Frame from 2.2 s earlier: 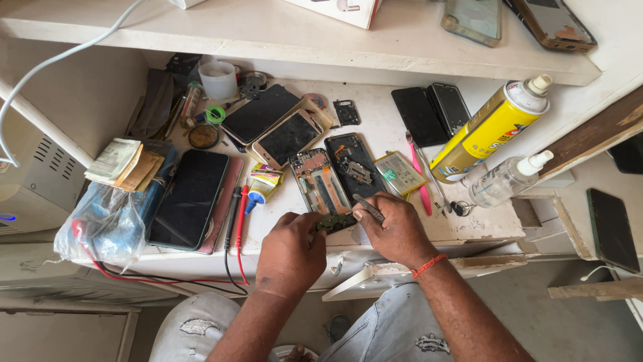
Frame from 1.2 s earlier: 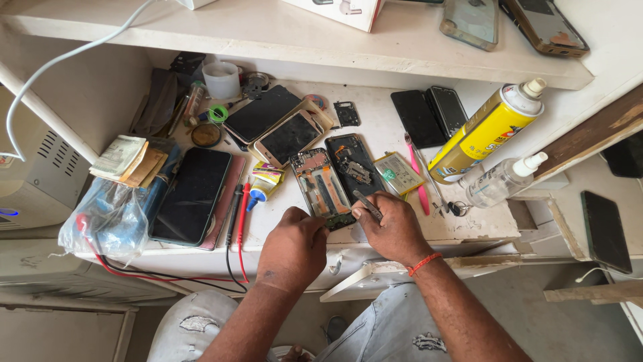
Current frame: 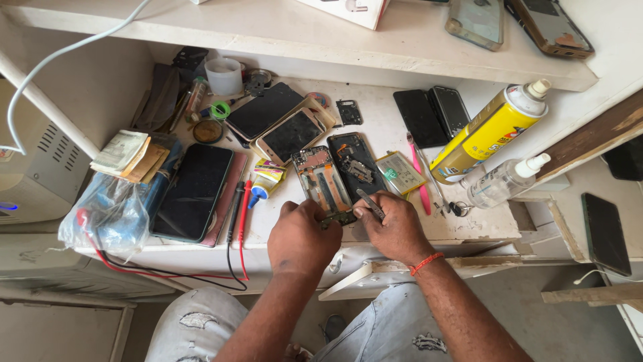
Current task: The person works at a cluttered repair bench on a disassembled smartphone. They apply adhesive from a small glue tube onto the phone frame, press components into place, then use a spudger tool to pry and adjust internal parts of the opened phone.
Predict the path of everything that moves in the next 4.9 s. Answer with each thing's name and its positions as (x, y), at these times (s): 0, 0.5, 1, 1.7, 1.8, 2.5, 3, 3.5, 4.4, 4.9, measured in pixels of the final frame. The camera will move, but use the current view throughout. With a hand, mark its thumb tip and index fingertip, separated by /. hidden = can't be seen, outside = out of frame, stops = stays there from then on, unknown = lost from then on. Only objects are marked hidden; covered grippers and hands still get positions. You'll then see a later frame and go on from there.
metal tweezers: (371, 204) (379, 209) (369, 234) (378, 241) (387, 234) (382, 237) (362, 237) (343, 238) (377, 197) (378, 189)
left hand: (331, 227)/(320, 222) (330, 237)/(336, 225) (322, 237)/(333, 227) (321, 238)/(330, 223) (322, 241)/(337, 223) (342, 255)/(343, 229) (341, 253)/(345, 231) (344, 252)/(337, 232) (342, 255)/(345, 225) (345, 254)/(346, 224)
right hand: (360, 210)/(360, 209) (363, 220)/(362, 211) (355, 230)/(353, 224) (369, 236)/(362, 232) (374, 227)/(361, 209) (379, 234)/(360, 213) (372, 237)/(360, 215) (365, 232)/(366, 226) (370, 215)/(367, 215) (369, 211)/(372, 213)

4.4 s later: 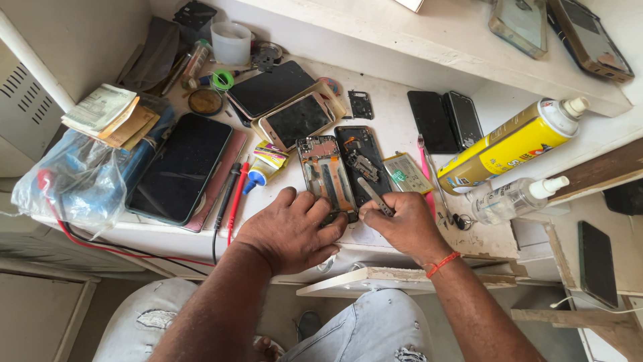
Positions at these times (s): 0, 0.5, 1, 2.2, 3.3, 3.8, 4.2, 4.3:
metal tweezers: (375, 197) (376, 189) (371, 189) (400, 193) (397, 190) (397, 186) stops
left hand: (333, 252)/(340, 221) (336, 252)/(341, 221) (338, 251)/(342, 220) (336, 252)/(341, 220) (329, 240)/(329, 218) stops
right hand: (365, 214)/(362, 214) (365, 211)/(367, 213) (363, 208)/(370, 216) (394, 194)/(388, 189) (385, 197)/(390, 186) (381, 193)/(385, 187) stops

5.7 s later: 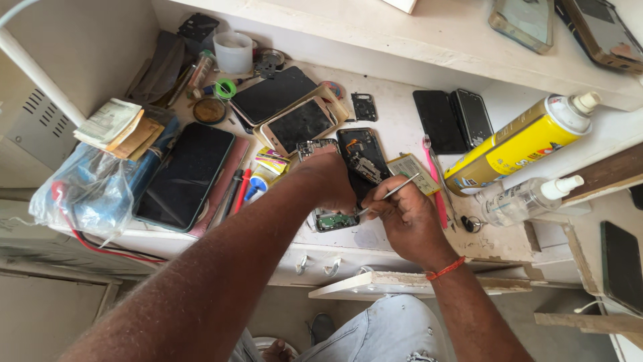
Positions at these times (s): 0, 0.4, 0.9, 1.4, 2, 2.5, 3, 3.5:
metal tweezers: (388, 194) (387, 195) (393, 197) (386, 185) (372, 187) (367, 186) (379, 186) (378, 185)
left hand: (343, 212)/(331, 195) (345, 218)/(334, 210) (349, 219)/(334, 197) (346, 216)/(332, 203) (346, 218)/(333, 203) (339, 229)/(331, 217) (330, 240)/(330, 216) (333, 238)/(334, 218)
right hand: (375, 205)/(379, 198) (374, 206)/(376, 198) (374, 207)/(378, 200) (379, 205)/(376, 209) (358, 215)/(365, 218) (362, 216)/(369, 217) (370, 216)/(372, 216) (374, 213)/(378, 213)

